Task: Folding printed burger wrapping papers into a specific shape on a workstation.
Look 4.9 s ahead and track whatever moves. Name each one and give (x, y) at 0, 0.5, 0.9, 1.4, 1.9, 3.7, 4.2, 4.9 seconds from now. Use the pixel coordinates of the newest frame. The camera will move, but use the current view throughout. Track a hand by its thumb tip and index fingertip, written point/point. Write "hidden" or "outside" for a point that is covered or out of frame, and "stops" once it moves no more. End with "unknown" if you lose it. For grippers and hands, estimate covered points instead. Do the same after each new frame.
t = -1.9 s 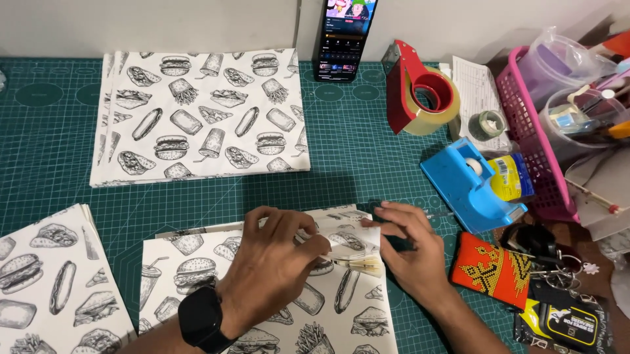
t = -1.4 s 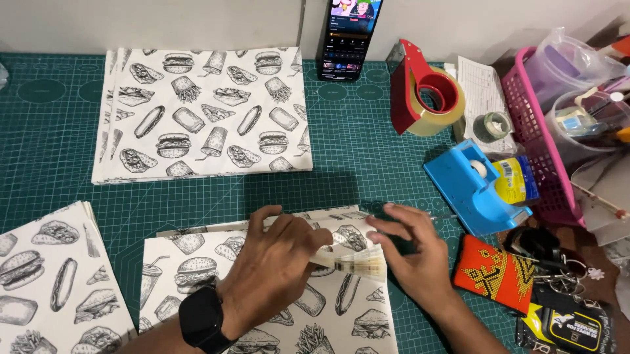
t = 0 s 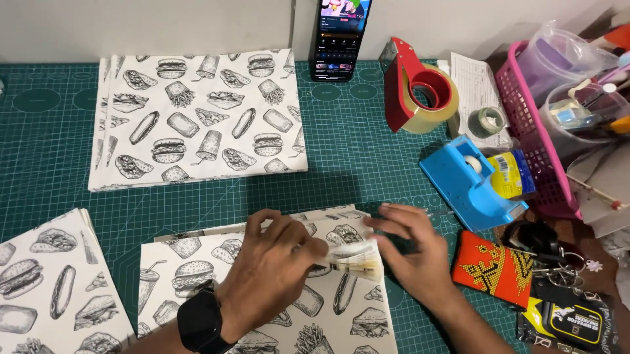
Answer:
thin stack of burger-print wrapping papers: (54, 292) (54, 292) (54, 292) (54, 292) (54, 292) (20, 332) outside (259, 328)
thick stack of burger-print wrapping papers: (279, 301) (278, 302) (277, 302) (277, 301) (275, 302) hidden (290, 295) (274, 347)
left hand: (298, 248)/(319, 252) (304, 249)/(318, 251) (301, 254)/(318, 249) (300, 250)/(318, 254) (302, 250)/(318, 257) outside outside (90, 302)/(75, 283)
right hand: (370, 240)/(381, 212) (382, 244)/(390, 220) (364, 246)/(371, 229) (363, 244)/(372, 219) (362, 242)/(370, 217) unknown

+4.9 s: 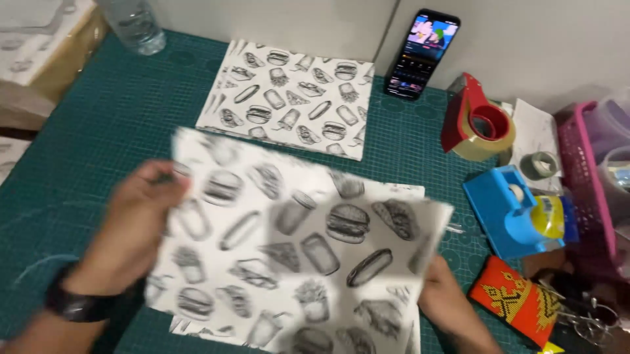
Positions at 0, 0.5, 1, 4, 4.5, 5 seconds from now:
thin stack of burger-print wrapping papers: (290, 256) (303, 248) (296, 248) (335, 189) (306, 99) (286, 88)
left hand: (188, 186)/(182, 171) (216, 191)/(217, 191) (202, 207)/(208, 183) (216, 151)/(215, 136) (202, 76)/(211, 94) (199, 95)/(199, 92)
right hand: (387, 275)/(377, 254) (389, 254)/(380, 235) (408, 261)/(402, 243) (451, 213)/(468, 183) (373, 112)/(376, 107) (335, 85)/(342, 81)

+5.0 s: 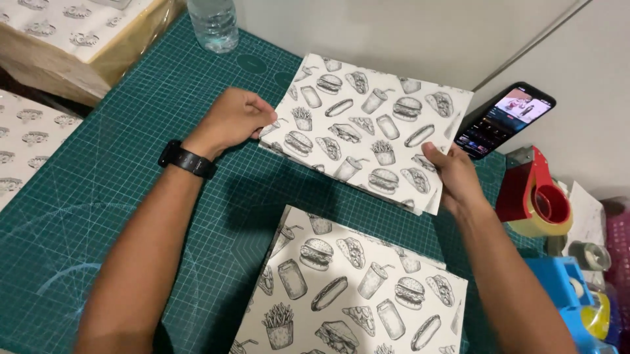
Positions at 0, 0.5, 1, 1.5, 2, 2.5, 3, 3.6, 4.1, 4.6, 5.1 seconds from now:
thin stack of burger-print wrapping papers: (364, 130) (358, 129) (358, 128) (357, 126) (357, 124) (356, 123) (354, 121) (354, 124) stops
left hand: (274, 118)/(272, 112) (270, 125)/(276, 115) (292, 163)/(296, 148) (294, 163)/(299, 150) (296, 164)/(300, 150) (287, 167)/(297, 135) (259, 156)/(271, 119) (266, 151)/(274, 129) (268, 142)/(281, 114) (435, 285)/(446, 272) (423, 277)/(428, 290)
right hand: (419, 140)/(420, 134) (410, 142)/(412, 137) (409, 140)/(412, 134) (407, 138)/(410, 135) (391, 189)/(397, 168) (380, 196)/(378, 186) (386, 201)/(389, 180) (402, 206)/(405, 178) (453, 227)/(458, 212) (460, 302)/(479, 286) (463, 304)/(481, 289)

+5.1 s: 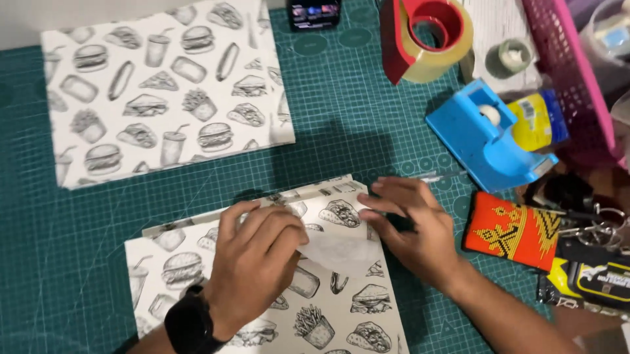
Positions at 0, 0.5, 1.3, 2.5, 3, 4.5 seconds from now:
left hand: (293, 228)/(302, 241) (299, 230)/(307, 236) (290, 234)/(308, 237) (295, 237)/(305, 237) (285, 235)/(306, 237) (300, 240)/(307, 237)
right hand: (366, 219)/(374, 193) (365, 218)/(376, 191) (376, 216)/(390, 195) (378, 218)/(380, 203) (369, 215)/(382, 186) (375, 217)/(385, 200)

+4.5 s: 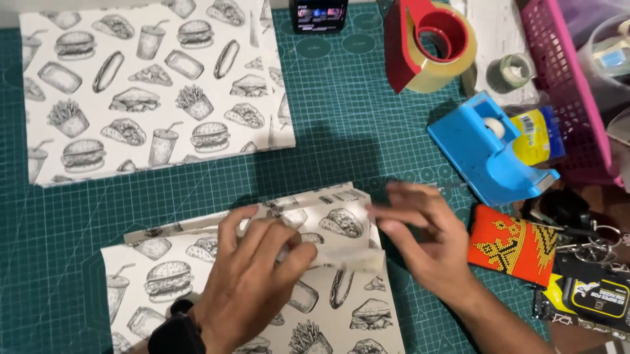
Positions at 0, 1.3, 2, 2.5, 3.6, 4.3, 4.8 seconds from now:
left hand: (300, 252)/(308, 250) (290, 254)/(309, 245) (289, 248)/(306, 246) (296, 252)/(311, 246) (291, 253)/(306, 243) (282, 253)/(307, 242) (288, 253)/(305, 247)
right hand: (381, 230)/(391, 212) (367, 229)/(379, 199) (381, 225)/(389, 203) (385, 229)/(394, 216) (366, 233)/(382, 203) (366, 227)/(384, 199) (381, 222)/(384, 197)

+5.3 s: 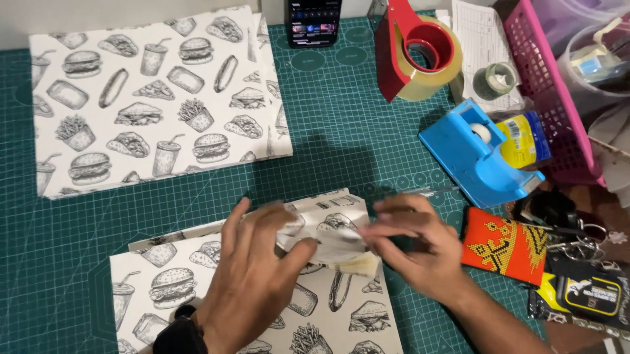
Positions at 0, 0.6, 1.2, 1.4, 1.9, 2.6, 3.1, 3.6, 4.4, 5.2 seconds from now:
left hand: (291, 254)/(306, 244) (290, 251)/(308, 245) (282, 254)/(306, 252) (297, 259)/(294, 239) (293, 254)/(306, 245) (279, 252)/(306, 245) (282, 254)/(309, 244) (285, 250)/(306, 246) stops
right hand: (368, 239)/(376, 223) (378, 229)/(384, 215) (360, 229)/(375, 194) (363, 240)/(364, 226) (369, 237)/(373, 217) (357, 229)/(369, 200) (357, 230)/(366, 204) (356, 233)/(367, 204) (361, 234)/(371, 209) (358, 231)/(371, 199)

